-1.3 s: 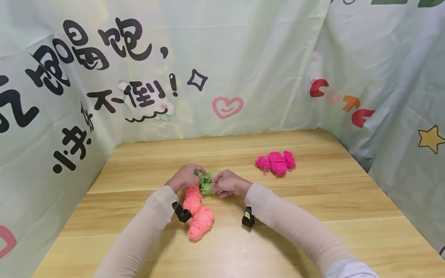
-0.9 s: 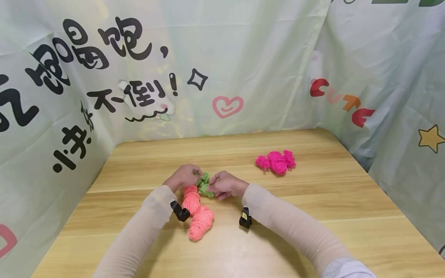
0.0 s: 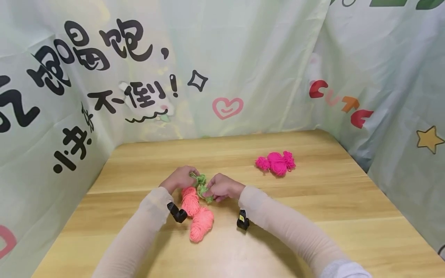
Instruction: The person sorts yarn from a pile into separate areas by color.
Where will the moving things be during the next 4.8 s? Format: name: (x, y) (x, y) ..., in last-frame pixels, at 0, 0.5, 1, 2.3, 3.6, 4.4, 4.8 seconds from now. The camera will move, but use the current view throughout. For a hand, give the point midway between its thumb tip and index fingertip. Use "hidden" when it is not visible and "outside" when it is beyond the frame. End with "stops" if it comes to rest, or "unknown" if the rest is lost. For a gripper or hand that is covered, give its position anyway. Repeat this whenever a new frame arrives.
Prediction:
small green yarn bundle: (204, 193) (205, 191) (208, 189) (214, 176) (223, 171) (229, 170) (231, 169)
right hand: (208, 194) (209, 192) (210, 187) (217, 175) (228, 168) (233, 167) (236, 166)

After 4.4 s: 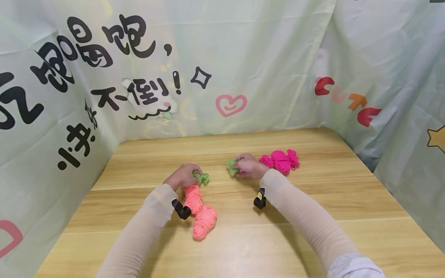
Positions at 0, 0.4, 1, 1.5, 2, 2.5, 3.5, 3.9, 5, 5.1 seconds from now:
small green yarn bundle: (202, 178) (203, 177) (204, 177) (207, 175) (210, 170) (212, 168) (219, 166) (222, 165) (226, 166) (226, 166)
left hand: (204, 180) (204, 180) (205, 179) (208, 175) (212, 170) (214, 166) (219, 164) (222, 165) (226, 166) (225, 165)

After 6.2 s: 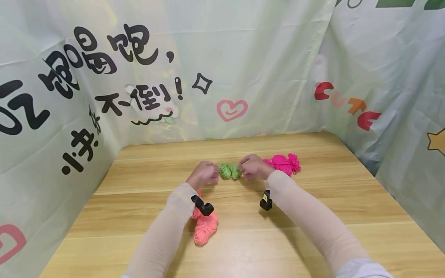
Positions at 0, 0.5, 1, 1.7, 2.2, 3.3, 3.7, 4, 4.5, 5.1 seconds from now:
coral yarn skein: (205, 229) (205, 229) (205, 229) (205, 229) (205, 229) (205, 223) (203, 219) (203, 217) (215, 212) (223, 204)
left hand: (222, 169) (220, 166) (215, 167) (198, 171) (190, 180) (193, 194) (196, 194) (197, 193) (197, 193) (200, 191)
right hand: (242, 166) (243, 161) (243, 164) (232, 188) (227, 204) (217, 214) (213, 212) (212, 213) (222, 207) (228, 198)

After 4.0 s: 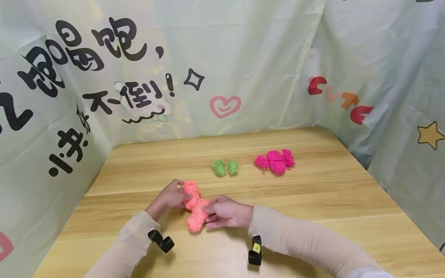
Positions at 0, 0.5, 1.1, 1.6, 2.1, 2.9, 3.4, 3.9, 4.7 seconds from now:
coral yarn skein: (191, 195) (191, 195) (194, 196) (195, 196) (192, 193) (184, 186) (177, 182) (172, 180) (167, 178)
coral yarn skein: (197, 215) (210, 209) (218, 202) stops
left hand: (191, 192) (191, 192) (194, 189) (196, 190) (193, 186) (184, 180) (177, 176) (171, 174) (166, 171)
right hand: (206, 211) (216, 204) (223, 195) stops

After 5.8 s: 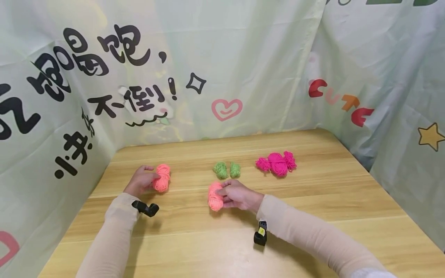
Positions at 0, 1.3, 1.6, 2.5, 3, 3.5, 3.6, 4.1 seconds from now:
coral yarn skein: (216, 197) (206, 185) (202, 183) (190, 181) (179, 180) (175, 178) stops
right hand: (220, 191) (211, 179) (206, 179) (193, 178) (183, 175) (182, 175) (182, 175) (185, 172)

